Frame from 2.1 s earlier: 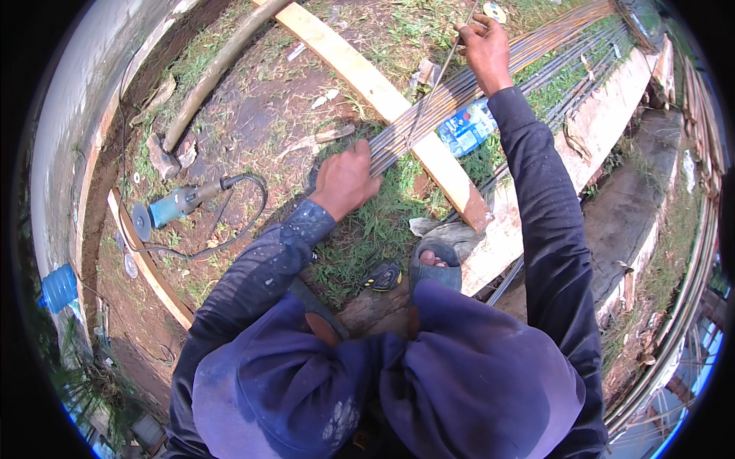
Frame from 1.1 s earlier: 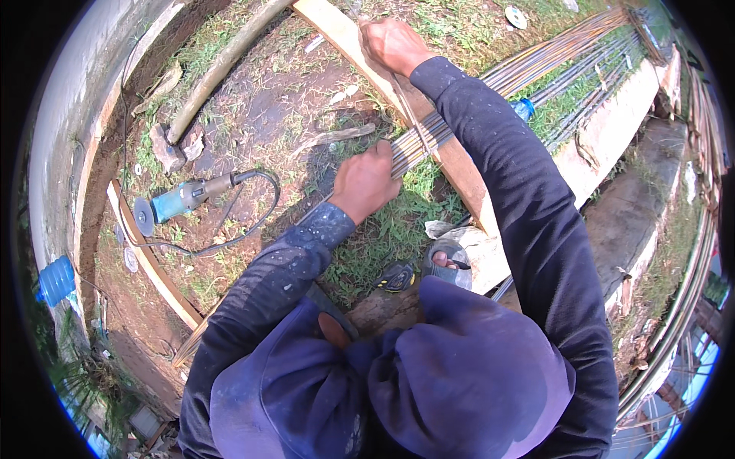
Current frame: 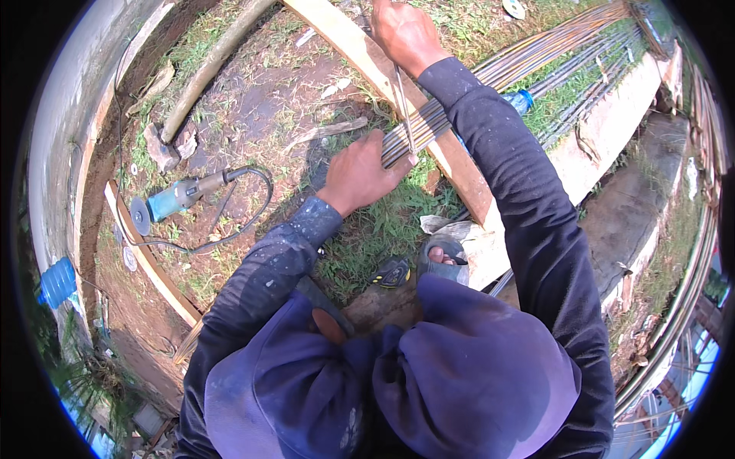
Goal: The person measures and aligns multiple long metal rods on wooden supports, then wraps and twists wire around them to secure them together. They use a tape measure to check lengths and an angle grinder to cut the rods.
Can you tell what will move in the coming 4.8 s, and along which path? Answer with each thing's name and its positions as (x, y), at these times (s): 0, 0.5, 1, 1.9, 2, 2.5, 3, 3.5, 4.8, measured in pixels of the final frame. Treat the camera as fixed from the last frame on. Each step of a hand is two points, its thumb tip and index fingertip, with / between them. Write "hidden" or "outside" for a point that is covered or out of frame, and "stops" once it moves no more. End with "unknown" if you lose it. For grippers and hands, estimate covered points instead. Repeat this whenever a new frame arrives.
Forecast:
short steel twisting rod: (399, 78) (407, 77) (408, 76) (402, 88) (403, 95) (450, 93) (465, 159) (466, 151) (453, 96)
bundle of long metal rods: (393, 143) (397, 135) (394, 141) (394, 151) (394, 150) (384, 159) (376, 162) (384, 149) (381, 151)
left hand: (408, 166)/(379, 150) (408, 157)/(411, 130) (401, 154)/(405, 121) (410, 146)/(403, 136) (410, 146)/(403, 135) (382, 146)/(379, 132) (359, 159)/(353, 141) (397, 151)/(399, 128) (403, 165)/(398, 131)
right hand: (383, 23)/outside (400, 33)/(403, 33) (408, 14)/outside (397, 29)/(401, 18) (395, 33)/(403, 22) (456, 64)/(471, 55) (491, 210)/(508, 201) (462, 157)/(464, 148) (419, 153)/(415, 153)

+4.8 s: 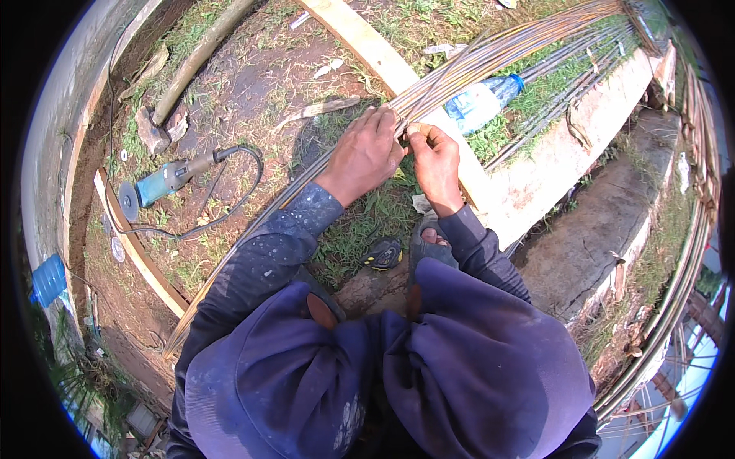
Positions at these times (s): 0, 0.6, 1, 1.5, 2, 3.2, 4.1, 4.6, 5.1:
short steel twisting rod: (446, 76) (461, 127) (471, 120) (492, 82) (460, 49) (484, 56) (467, 74) (463, 106) (439, 168)
left hand: (396, 143)/(391, 109) (391, 134)/(391, 115) (385, 135)/(388, 113) (396, 142)/(388, 103) (395, 144)/(372, 121) (405, 143)/(382, 106) (404, 143)/(386, 104) (384, 122)/(390, 105) (380, 106)/(377, 107)
right hand: (412, 131)/(407, 132) (441, 121)/(430, 122) (449, 115)/(439, 118) (528, 64)/(518, 69) (446, 50)/(451, 61) (419, 94)/(433, 90) (445, 86)/(457, 60) (481, 109)/(484, 102) (455, 201)/(447, 186)

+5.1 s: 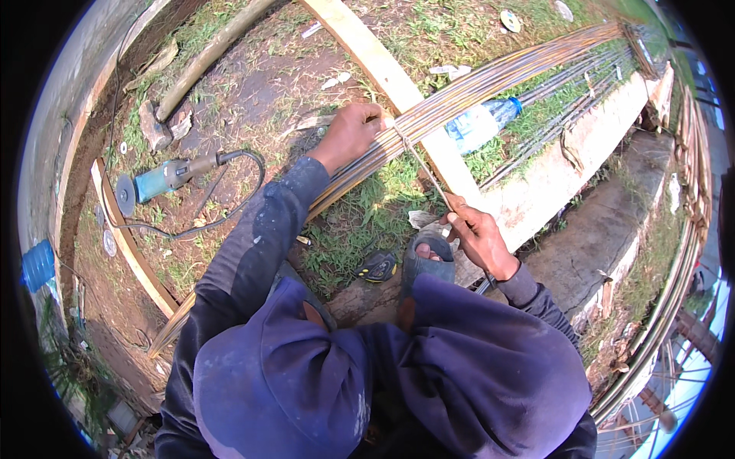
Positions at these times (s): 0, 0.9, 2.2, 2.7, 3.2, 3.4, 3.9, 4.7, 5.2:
short steel twisting rod: (436, 186) (399, 199) (364, 223) (410, 237) (410, 233) (409, 232) (412, 232) (321, 186) (308, 160)
left hand: (383, 122)/(381, 122) (389, 124)/(392, 124) (343, 311)/(343, 316) (419, 336)/(424, 335) (421, 328)/(414, 338) (420, 327)/(414, 337) (429, 333)/(414, 340) (259, 263)/(261, 248) (220, 207)/(233, 182)
right hand: (450, 218)/(443, 203) (392, 229)/(387, 224) (372, 218)/(362, 219) (412, 195)/(404, 190) (410, 142)/(418, 111) (410, 138)/(409, 106) (405, 135)/(409, 108) (406, 145)/(410, 115) (407, 147)/(418, 125)

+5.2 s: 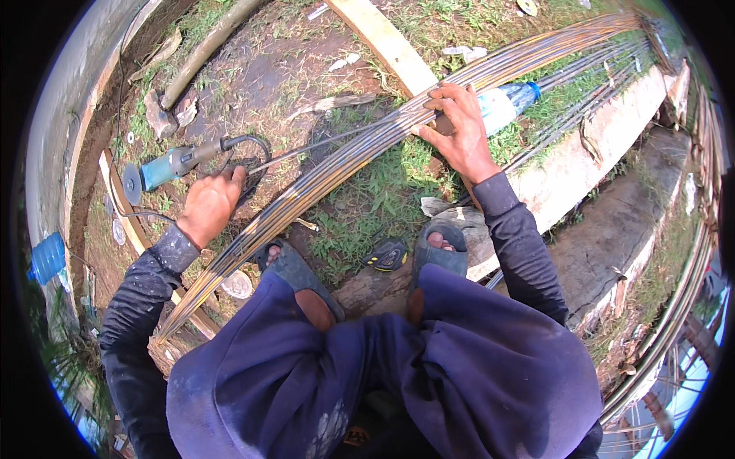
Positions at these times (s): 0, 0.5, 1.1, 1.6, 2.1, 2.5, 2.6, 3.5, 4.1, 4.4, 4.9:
short steel twisting rod: (316, 145) (322, 96) (344, 84) (397, 62) (429, 80) (476, 51) (477, 56) (471, 133) (441, 170) (421, 180) (455, 182)
bundle of long metal rods: (367, 145) (367, 145) (367, 145) (367, 145) (367, 145) (367, 145) (367, 145) (386, 130) (380, 139) (379, 140) (384, 126)
left hand: (226, 194)/(239, 168) (221, 93)/(222, 79) (317, 68)/(308, 85) (373, 16)/(380, 7) (455, 43)/(467, 32) (467, 74)/(477, 55) (457, 83)/(467, 61) (393, 121)/(393, 113) (400, 107)/(384, 118) (404, 105)/(387, 117) (412, 128)/(393, 123)
right hand: (418, 130)/(430, 107) (421, 133)/(437, 122) (418, 134)/(437, 131) (410, 139)/(422, 137) (405, 152)/(414, 140) (482, 102)/(488, 72) (487, 80)/(481, 48) (494, 146)/(502, 145) (452, 204)/(459, 209) (418, 212)/(428, 221) (458, 195)/(461, 202)

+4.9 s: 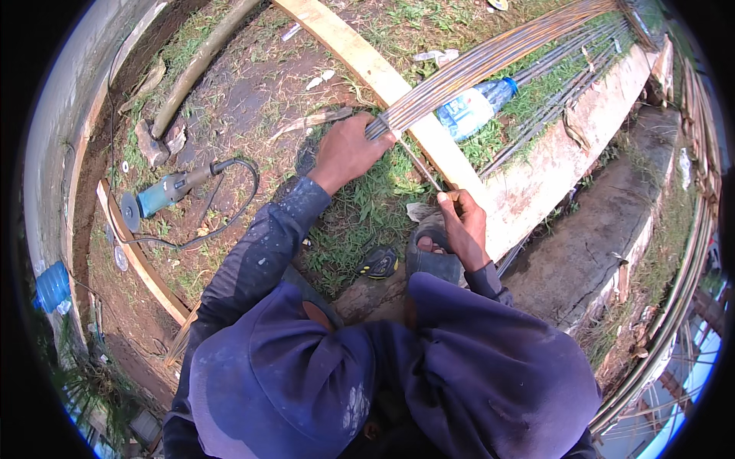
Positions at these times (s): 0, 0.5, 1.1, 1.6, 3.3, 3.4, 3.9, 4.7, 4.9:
short steel twisting rod: (436, 186) (474, 199) (476, 230) stops
bundle of long metal rods: (365, 138) (374, 136) (359, 153) (346, 186) (317, 229) (317, 231) (341, 188) (360, 162) (356, 157)
left hand: (392, 137)/(374, 133) (390, 156)/(367, 130) (358, 164)/(348, 150) (342, 204)/(331, 191) (225, 315)/(219, 306) (226, 315)/(220, 306) (227, 289)/(223, 278) (236, 282)/(232, 270) (236, 282)/(235, 264)
right hand: (444, 199)/(448, 204) (485, 214)/(490, 220) (470, 136)/(479, 110) (466, 95)/(443, 72) (337, 207)/(319, 185) (338, 205)/(320, 183) (350, 176)/(334, 156) (371, 157)/(348, 128) (425, 165)/(417, 135)

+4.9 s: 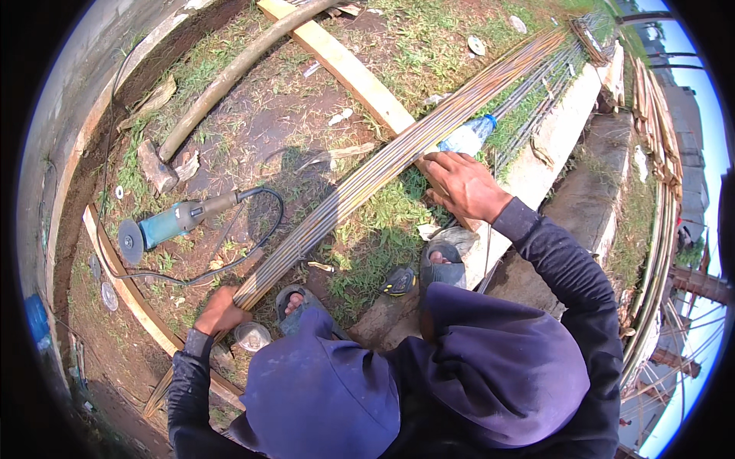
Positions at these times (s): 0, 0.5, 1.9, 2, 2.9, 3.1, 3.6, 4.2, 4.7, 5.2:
bundle of long metal rods: (350, 193) (293, 214) stops
black and yellow tape measure: (400, 281) (400, 281) (299, 233) (302, 231) (224, 292) (226, 292) (235, 296) (346, 192) (451, 120) (440, 118)
left hand: (250, 319)/(244, 301) (334, 335)/(325, 319) (182, 324)/(185, 321) (144, 354)/(145, 349) (151, 396)/(148, 391) (153, 395)/(152, 391) (154, 396)/(153, 393) (162, 392)/(160, 387) (160, 383)/(161, 380) (161, 385)/(164, 379)
right hand: (434, 193)/(427, 168) (419, 186)/(418, 176) (301, 257)/(278, 244) (327, 210)/(307, 199) (213, 332)/(220, 324) (210, 333)/(220, 326) (215, 343)/(226, 329) (323, 245)/(314, 209) (438, 131)/(442, 115) (430, 130)/(432, 115)

